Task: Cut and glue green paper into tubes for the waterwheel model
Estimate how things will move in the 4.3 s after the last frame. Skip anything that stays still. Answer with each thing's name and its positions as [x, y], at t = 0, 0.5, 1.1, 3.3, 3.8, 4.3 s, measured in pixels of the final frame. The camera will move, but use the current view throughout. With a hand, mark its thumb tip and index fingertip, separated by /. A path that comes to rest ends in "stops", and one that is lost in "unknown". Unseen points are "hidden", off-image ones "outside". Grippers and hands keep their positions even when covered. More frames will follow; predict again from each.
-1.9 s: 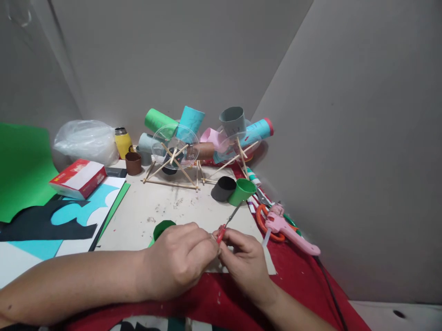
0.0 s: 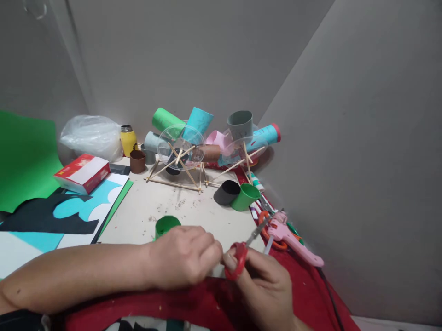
red-handled scissors: [244, 248] [275, 246] [237, 245] hidden [196, 252] [189, 258]
green paper tube: [167, 226] [167, 226] [170, 241] [162, 256] [146, 254] [146, 257]
small flat green paper piece: hidden hidden hidden [169, 227] [167, 218] [167, 219]
left hand: [220, 260]/[217, 262] [194, 226]/[195, 236] [174, 261]/[176, 207] [160, 227]/[163, 230] [153, 223]/[158, 223] [157, 226]/[160, 224]
right hand: [225, 250]/[233, 273] [250, 253]/[238, 254] [216, 248]/[219, 264] unknown

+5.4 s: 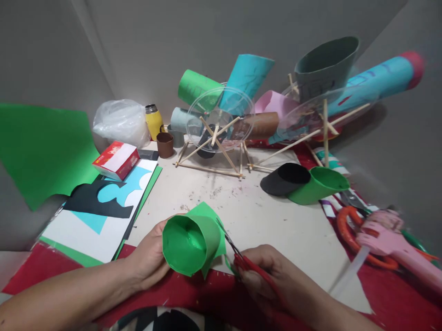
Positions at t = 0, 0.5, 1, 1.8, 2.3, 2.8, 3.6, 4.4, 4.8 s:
green paper tube: [191, 244] [188, 241] [189, 249] [188, 256] [186, 262] [188, 263] [189, 261] [188, 265] [188, 267]
left hand: [197, 233]/[193, 234] [197, 231]/[193, 232] [197, 234]/[198, 232] [195, 236]/[200, 229] [190, 229]/[198, 231] [186, 219]/[190, 227] [191, 222]/[200, 231] [187, 224]/[186, 241] [187, 224]/[187, 241]
right hand: [239, 269]/[261, 296] [240, 269]/[260, 292] [238, 275]/[260, 294] [237, 278]/[260, 297] [237, 286]/[262, 298] [233, 281]/[262, 295] [231, 280]/[262, 289] [226, 287]/[262, 295] [226, 293]/[263, 302]

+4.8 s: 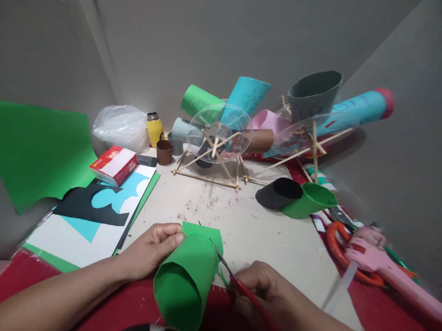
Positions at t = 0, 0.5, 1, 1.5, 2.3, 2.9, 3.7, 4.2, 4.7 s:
red-handled scissors: [234, 279] [234, 279] [233, 280] [235, 272] [233, 271] [234, 272] [235, 277] [234, 278] [236, 268]
green paper tube: [185, 280] [182, 280] [182, 284] [188, 267] [191, 272] [184, 266] [185, 279] [183, 279] [185, 272]
left hand: [186, 235]/[185, 253] [187, 235]/[183, 251] [188, 237]/[178, 254] [187, 232]/[190, 237] [186, 236]/[193, 243] [184, 236]/[191, 230] [186, 239]/[195, 234] [187, 236]/[194, 232] unknown
right hand: [224, 310]/[260, 321] [222, 309]/[259, 322] [222, 307]/[259, 327] [224, 290]/[256, 314] [229, 289]/[256, 312] [227, 288]/[258, 317] [221, 302]/[259, 322] [223, 296]/[261, 324] [230, 282]/[255, 308]

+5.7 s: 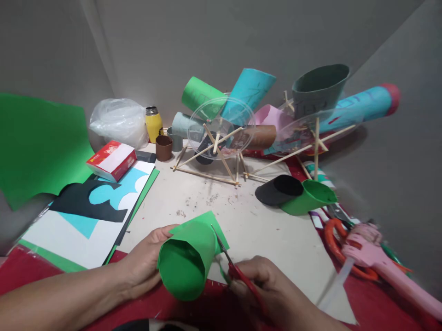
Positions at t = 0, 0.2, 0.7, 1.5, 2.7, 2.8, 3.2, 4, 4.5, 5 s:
red-handled scissors: [233, 268] [233, 268] [232, 268] [232, 270] [231, 273] [231, 273] [231, 274] [231, 275] [231, 271] [229, 276]
green paper tube: [186, 261] [186, 262] [187, 267] [184, 269] [180, 270] [181, 270] [181, 277] [181, 276] [188, 274] [182, 283]
small flat green paper piece: [211, 222] [211, 222] [209, 223] [207, 228] [204, 232] [203, 232] [205, 235] [203, 235] [200, 227] [200, 235]
left hand: [198, 244]/[206, 238] [197, 244]/[205, 240] [194, 242]/[197, 246] [186, 234]/[192, 229] [185, 228]/[187, 233] [185, 229]/[187, 234] [188, 231]/[188, 237] [187, 228]/[187, 238] [190, 232]/[189, 242] [189, 232]/[183, 248]
right hand: [225, 279]/[254, 309] [225, 279]/[253, 310] [226, 281]/[255, 311] [224, 283]/[256, 313] [220, 293]/[251, 313] [220, 296]/[251, 314] [222, 298]/[253, 319] [218, 295]/[251, 318] [216, 290]/[253, 309] [217, 305]/[251, 312]

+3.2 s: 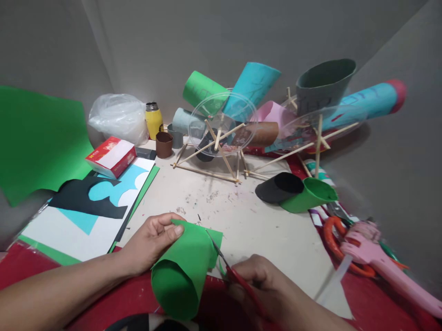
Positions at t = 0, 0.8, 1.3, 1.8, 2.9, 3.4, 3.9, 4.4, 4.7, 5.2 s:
red-handled scissors: [230, 270] [230, 271] [231, 267] [229, 272] [229, 270] [230, 272] [229, 275] [231, 264] [232, 261] [232, 260]
green paper tube: [181, 273] [181, 272] [188, 270] [182, 278] [181, 269] [178, 269] [180, 273] [184, 258] [189, 250] [189, 242]
small flat green paper piece: [205, 232] [203, 231] [200, 224] [200, 232] [199, 227] [197, 228] [195, 228] [203, 217] [206, 214] [206, 213]
left hand: [188, 227]/[188, 233] [187, 225]/[187, 235] [190, 228]/[189, 239] [189, 228]/[183, 245] [188, 227]/[188, 241] [185, 227]/[185, 241] [186, 230]/[191, 241] [179, 221]/[192, 230] [168, 227]/[194, 210] [174, 245]/[192, 202]
right hand: [221, 294]/[252, 313] [217, 290]/[249, 312] [216, 285]/[251, 304] [216, 300]/[249, 306] [216, 290]/[252, 308] [219, 289]/[254, 310] [217, 296]/[255, 309] [217, 282]/[253, 297] [218, 273]/[250, 291] [218, 267]/[250, 288]

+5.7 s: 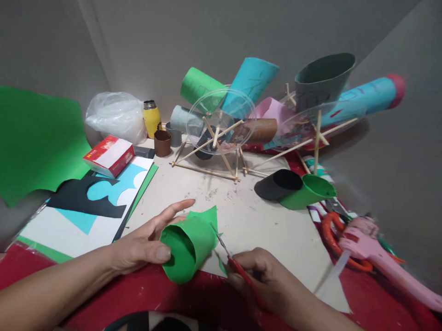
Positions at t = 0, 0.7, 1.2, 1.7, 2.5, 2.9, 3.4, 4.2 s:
red-handled scissors: [232, 261] [232, 262] [230, 263] [227, 264] [254, 247] [257, 259] [254, 263] [253, 268]
green paper tube: [186, 248] [185, 249] [183, 256] [183, 263] [173, 207] [170, 198] [165, 201] [165, 201]
small flat green paper piece: [209, 219] [212, 222] [218, 229] [224, 234] [196, 251] [196, 251] [196, 251] outside
left hand: [168, 251]/[193, 202] [164, 245]/[192, 203] [169, 255]/[190, 205] [166, 259]/[193, 208] [165, 200]/[169, 182] [164, 193]/[167, 183] [185, 257]/[178, 227] outside

